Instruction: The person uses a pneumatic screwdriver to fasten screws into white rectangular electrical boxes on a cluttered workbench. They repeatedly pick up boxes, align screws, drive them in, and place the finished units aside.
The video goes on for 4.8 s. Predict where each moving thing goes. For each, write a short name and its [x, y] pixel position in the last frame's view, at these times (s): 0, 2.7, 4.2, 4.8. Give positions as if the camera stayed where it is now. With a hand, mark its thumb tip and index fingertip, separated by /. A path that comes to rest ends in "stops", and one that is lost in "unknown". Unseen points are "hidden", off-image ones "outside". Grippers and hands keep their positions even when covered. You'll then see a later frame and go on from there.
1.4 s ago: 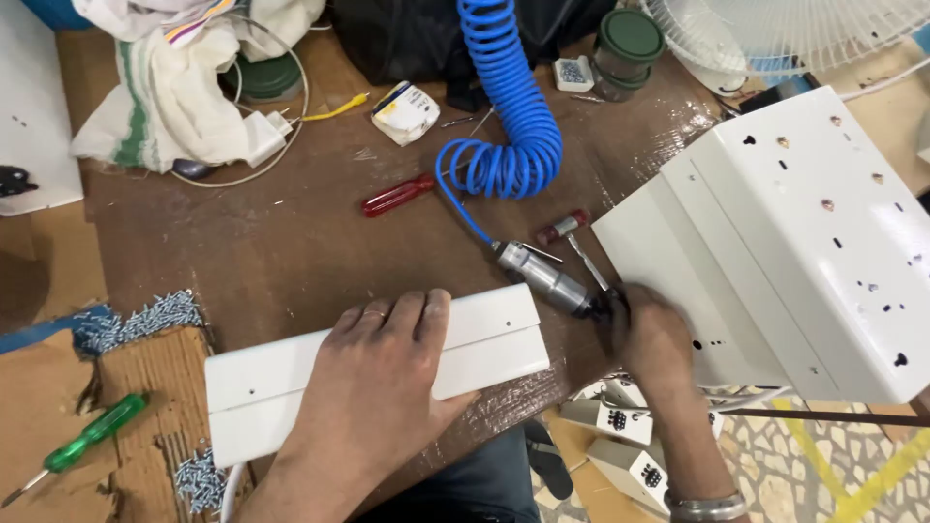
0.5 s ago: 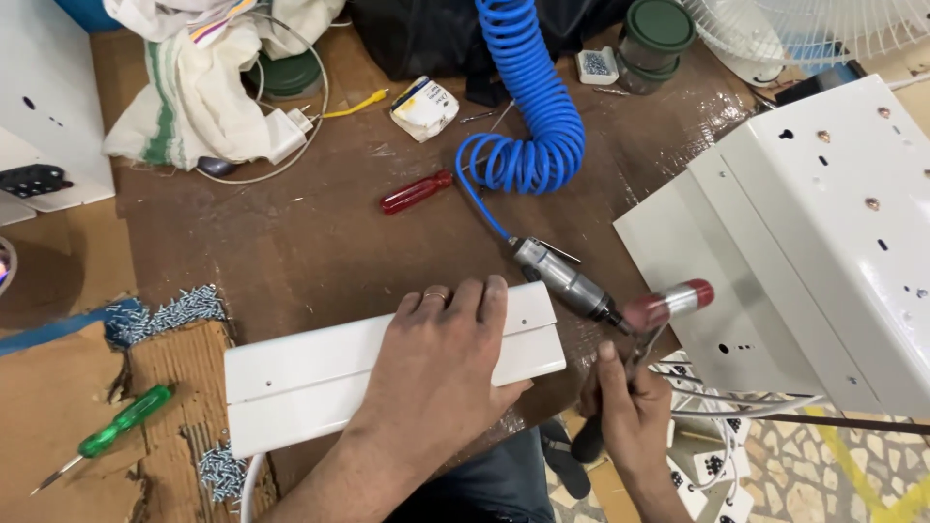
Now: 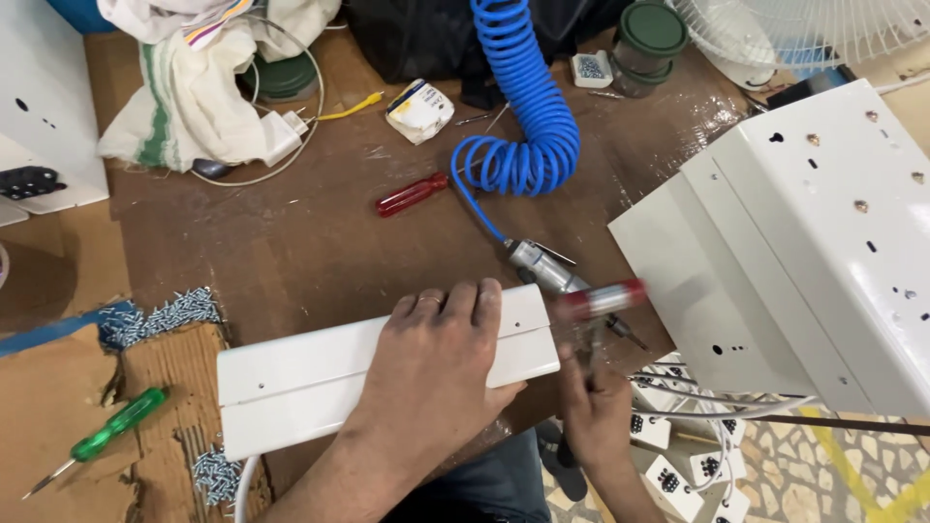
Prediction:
white rectangular electrical box with cable: [389, 372] [428, 349] stops
red-headed mallet with black grip: [589, 352] [595, 263] stops
silver pneumatic screwdriver with blue coiled hose: [555, 276] [613, 436] [697, 452] [681, 413]
small silver screw: hidden hidden [505, 438] [527, 435]
left hand: [519, 373]/[486, 284] [259, 429]/[241, 435] [487, 453]/[493, 435] [505, 452]/[508, 445]
right hand: [569, 354]/[568, 386] [650, 348]/[657, 381] [794, 417]/[761, 408] [732, 366]/[720, 389]

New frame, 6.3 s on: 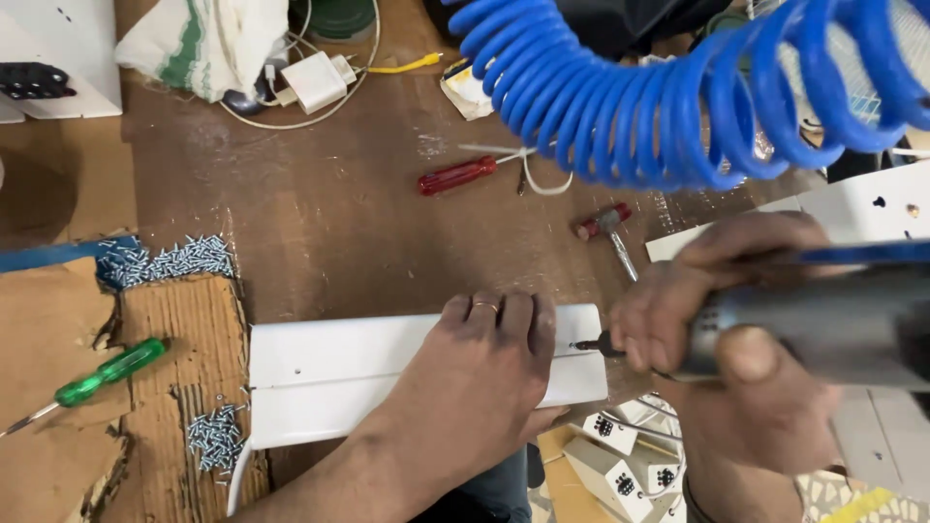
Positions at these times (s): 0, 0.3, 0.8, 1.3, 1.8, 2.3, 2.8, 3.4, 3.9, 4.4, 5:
white rectangular electrical box with cable: [427, 375] [435, 373] [454, 366] [433, 370] [425, 368] [428, 368] [426, 358] [465, 347] stops
silver pneumatic screwdriver with blue coiled hose: [792, 327] [749, 296] [707, 305] [765, 309] [780, 319] [780, 328] [743, 288] [634, 336] outside [747, 448] outside
left hand: [560, 412]/[532, 306] [560, 421]/[531, 312] [554, 425]/[571, 311] [561, 424]/[571, 327] [546, 417]/[561, 331] [529, 417]/[558, 326] [532, 410]/[541, 304] [194, 456]/[186, 432] [257, 377]/[259, 363] outside outside/[411, 452]
right hand: [739, 344]/[702, 252] [616, 321]/[622, 246] [697, 307]/[685, 270] [667, 332]/[648, 264] [667, 343]/[660, 284] [668, 352]/[658, 286] [635, 317]/[618, 262] [506, 329]/[489, 313] outside [821, 449]/[775, 476] [740, 514]/[658, 445]

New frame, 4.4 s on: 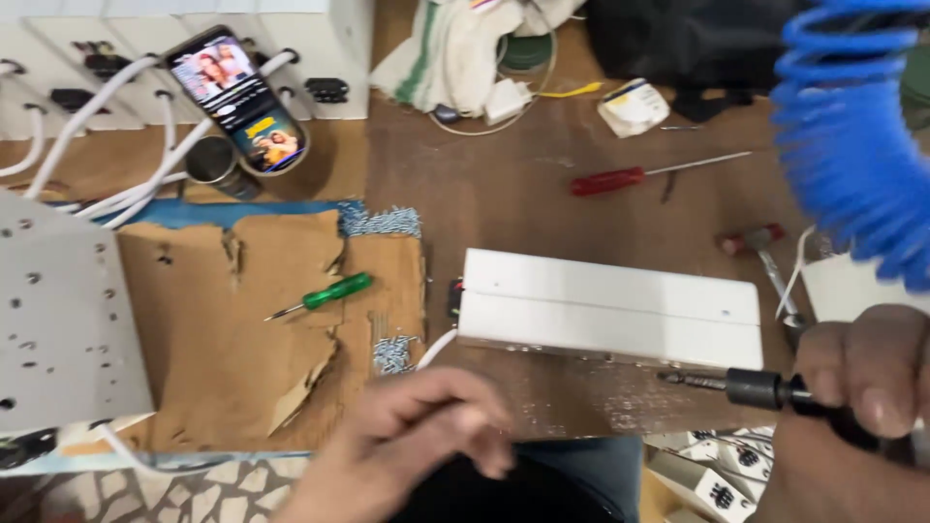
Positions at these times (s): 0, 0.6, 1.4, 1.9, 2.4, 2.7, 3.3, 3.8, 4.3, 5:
white rectangular electrical box with cable: [610, 311] [610, 311] [610, 311] [600, 325] [604, 325] [611, 322] [613, 331] stops
silver pneumatic screwdriver with blue coiled hose: [886, 407] [813, 385] [721, 329] [585, 205] [535, 154] [509, 148] [510, 144] [510, 151] [526, 161] [509, 175]
small silver screw: hidden [578, 412] [552, 396] [509, 300] [502, 297] [500, 297] [486, 292] hidden hidden hidden
left hand: [470, 410]/[495, 412] [565, 431]/[564, 358] [538, 407]/[523, 335] [494, 306]/[458, 242] [496, 299]/[451, 239] [500, 302]/[454, 249] [525, 311]/[489, 261] [552, 331]/[502, 268] [512, 303]/[487, 273] [519, 297]/[487, 277]
right hand: outside/[915, 437] [870, 363]/[798, 343] [746, 322]/[710, 291] [610, 191]/[597, 165] [524, 181]/[524, 147] [491, 197]/[499, 153] [489, 223]/[471, 175] [473, 238]/[461, 177] [475, 243]/[479, 187] [470, 255]/[466, 196]

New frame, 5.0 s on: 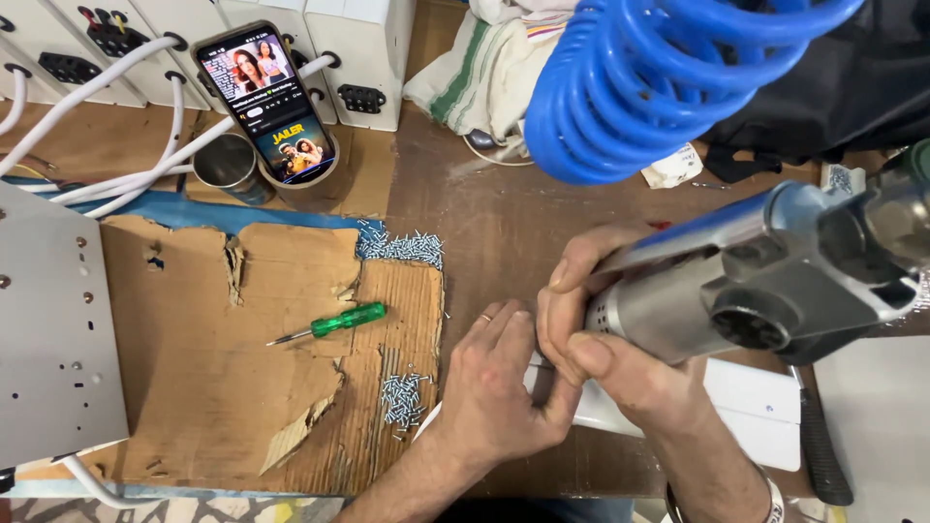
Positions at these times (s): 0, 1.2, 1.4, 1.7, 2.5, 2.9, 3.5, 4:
white rectangular electrical box with cable: [657, 398] [666, 392] [665, 391] [663, 392] [615, 394] [606, 386] [602, 426] [605, 457]
silver pneumatic screwdriver with blue coiled hose: [690, 302] [708, 318] [713, 317] [911, 322] [774, 362] [792, 397] stops
left hand: [572, 360]/[541, 336] [570, 360]/[531, 305] [570, 359]/[531, 302] [575, 379]/[506, 281] [524, 410]/[474, 312] [523, 430]/[464, 328] [454, 400]/[456, 355] [472, 408]/[479, 372]
right hand: [582, 348]/[567, 273] [570, 364]/[567, 299] [574, 351]/[561, 275] [708, 297]/[693, 230] [737, 369]/[782, 351] [748, 402]/[705, 406] [729, 432]/[688, 433] [728, 496]/[691, 483]

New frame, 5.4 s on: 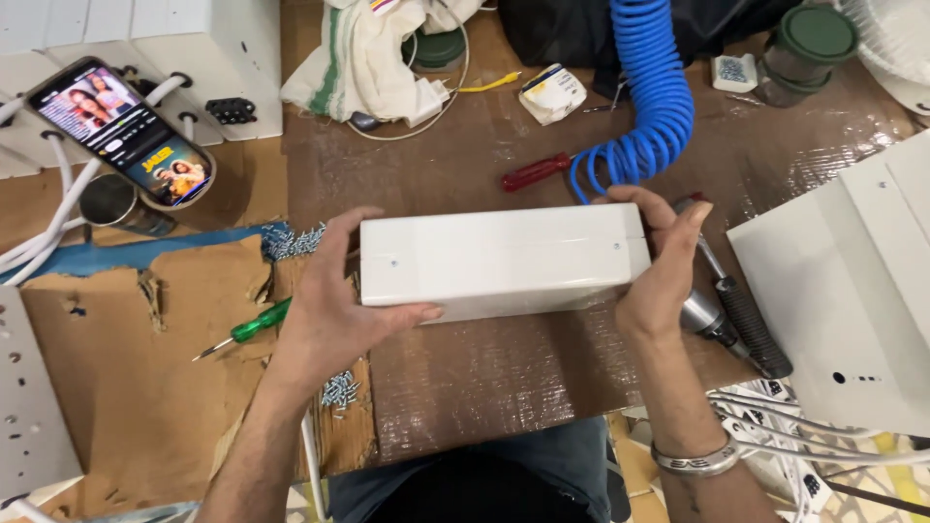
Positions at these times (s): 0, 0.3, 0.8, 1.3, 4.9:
white rectangular electrical box with cable: [503, 261] [506, 268] [500, 263] [624, 326] hidden
white rectangular electrical box with cable: [23, 392] [23, 392] hidden hidden outside
left hand: [435, 316]/[374, 213] [430, 332]/[375, 233] [460, 318]/[448, 217] [663, 346]/[606, 240] outside
right hand: [706, 210]/[613, 192] [712, 228]/[624, 214] [653, 259]/[608, 234] [836, 347]/[746, 284] unknown

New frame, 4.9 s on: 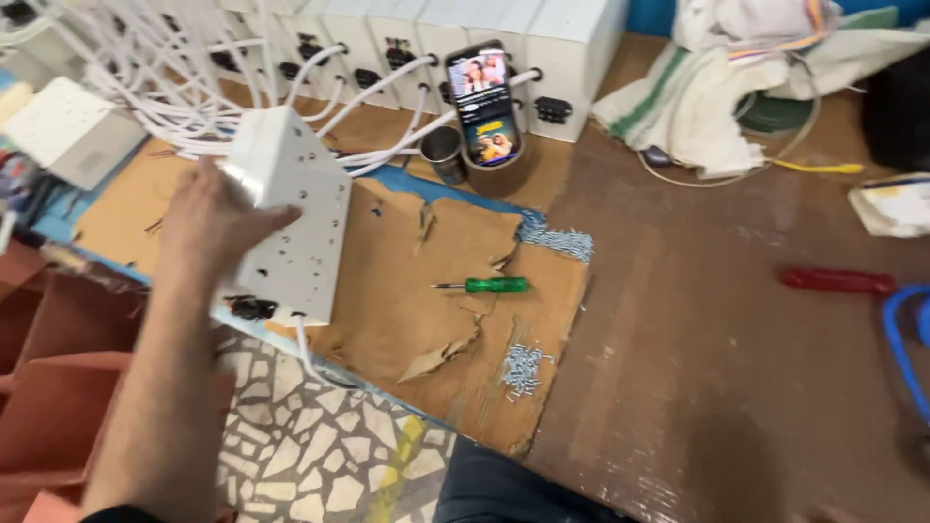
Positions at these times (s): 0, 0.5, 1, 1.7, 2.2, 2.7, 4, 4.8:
white rectangular electrical box with cable: [283, 218] [407, 296] [609, 424] [747, 421] [800, 436] [779, 447] [736, 416] [738, 419]

